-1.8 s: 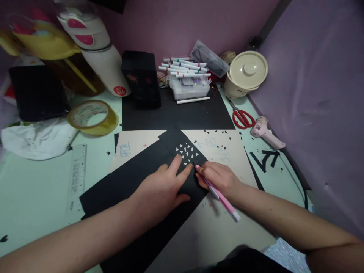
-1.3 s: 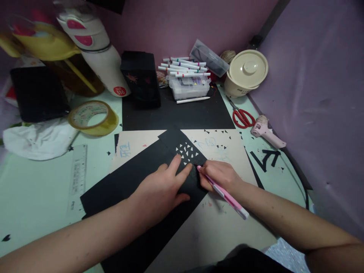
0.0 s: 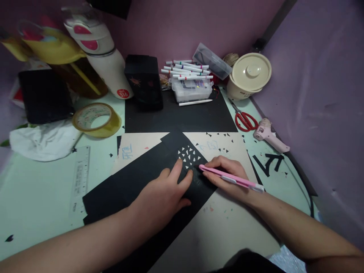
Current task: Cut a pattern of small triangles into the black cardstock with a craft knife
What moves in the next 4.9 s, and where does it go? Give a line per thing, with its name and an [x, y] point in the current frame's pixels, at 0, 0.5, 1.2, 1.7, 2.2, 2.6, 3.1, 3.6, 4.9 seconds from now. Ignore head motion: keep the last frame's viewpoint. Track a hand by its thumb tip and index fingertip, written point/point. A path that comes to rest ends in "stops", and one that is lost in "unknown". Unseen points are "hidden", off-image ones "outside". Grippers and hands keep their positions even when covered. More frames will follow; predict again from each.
pink craft knife: [230, 177] [229, 181] [227, 180] [229, 177] [231, 177] [230, 177] [231, 179] [227, 171] [224, 167]
left hand: [185, 199]/[191, 171] [184, 200]/[191, 174] [185, 201]/[191, 173] [185, 200]/[191, 174] [185, 201]/[191, 173] [186, 201]/[191, 173] [184, 201]/[191, 173] [185, 201]/[191, 173] [191, 151]/[192, 156]
right hand: [206, 172]/[206, 169] [210, 176]/[204, 176] [209, 175]/[202, 176] [212, 176]/[203, 176] [212, 176]/[205, 176] [209, 176]/[202, 176] [210, 176]/[204, 178] [211, 168]/[204, 158] [208, 164]/[201, 157]

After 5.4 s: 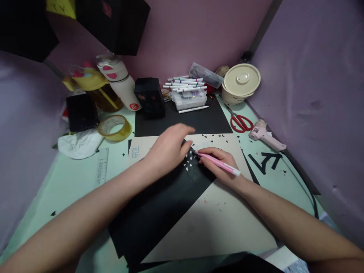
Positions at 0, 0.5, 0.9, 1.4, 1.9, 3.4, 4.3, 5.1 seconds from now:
pink craft knife: [217, 162] [225, 163] [221, 171] [217, 172] [217, 173] [213, 192] stops
black cardstock with triangle cutouts: [158, 194] [157, 191] [155, 181] [153, 181] [150, 181] stops
left hand: [192, 144]/[197, 134] [184, 204]/[195, 181] [183, 200]/[192, 176] [184, 199]/[192, 174] [184, 198]/[191, 172] [184, 195]/[192, 173] stops
right hand: [202, 159]/[198, 153] [204, 159]/[201, 162] [200, 166]/[198, 168] [198, 167]/[196, 169] [198, 168]/[196, 170] [198, 175]/[195, 181] [197, 176]/[193, 178] [197, 176]/[194, 178]

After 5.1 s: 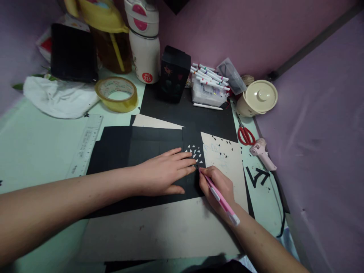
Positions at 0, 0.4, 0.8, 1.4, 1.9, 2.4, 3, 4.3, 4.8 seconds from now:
pink craft knife: [218, 195] [222, 197] [238, 173] [229, 174] [228, 181] [229, 185] [227, 182] [233, 178] [230, 179]
right hand: [204, 176]/[201, 178] [204, 177]/[202, 179] [215, 167]/[216, 168] [208, 168]/[208, 170] [207, 172]/[208, 176] [210, 173]/[212, 180] [208, 173]/[209, 177] [210, 170]/[212, 173] [208, 171]/[209, 174]

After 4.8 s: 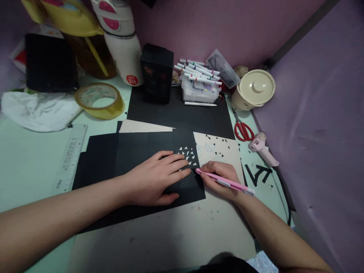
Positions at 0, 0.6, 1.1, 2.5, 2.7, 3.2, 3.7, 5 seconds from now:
pink craft knife: [224, 181] [225, 184] [230, 174] [223, 177] [223, 173] [223, 167] [223, 167] [223, 170]
right hand: [202, 175]/[202, 178] [202, 175]/[204, 181] [206, 171]/[205, 169] [202, 175]/[198, 177] [203, 173]/[198, 175] [203, 171]/[199, 173] [204, 170]/[201, 173] [203, 172]/[198, 173]

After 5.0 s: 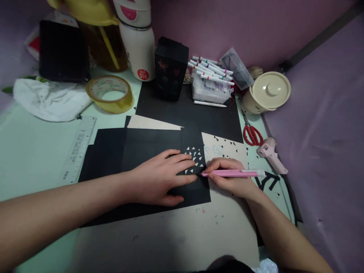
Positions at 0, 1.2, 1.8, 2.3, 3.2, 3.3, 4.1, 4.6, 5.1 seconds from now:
pink craft knife: [232, 174] [232, 172] [232, 174] [228, 178] [213, 179] [214, 179] [241, 178] [233, 184] [233, 183]
right hand: [210, 175]/[205, 175] [209, 173]/[207, 175] [210, 175]/[206, 176] [209, 168]/[206, 161] [201, 171]/[200, 171] [200, 171]/[200, 171] [221, 169]/[212, 166] [212, 179]/[214, 181] [214, 179]/[215, 180]

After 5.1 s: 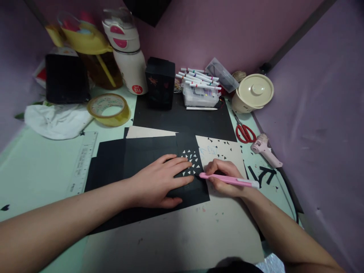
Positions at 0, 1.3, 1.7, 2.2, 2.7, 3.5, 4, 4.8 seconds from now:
pink craft knife: [228, 180] [228, 165] [227, 165] [227, 164] [227, 163] [228, 161] [227, 164] [226, 163]
right hand: [210, 178]/[211, 179] [210, 170]/[210, 170] [209, 170]/[208, 171] [208, 169]/[208, 170] [208, 168]/[210, 169] [208, 166]/[212, 167] [208, 168]/[211, 169] [208, 169]/[210, 170]

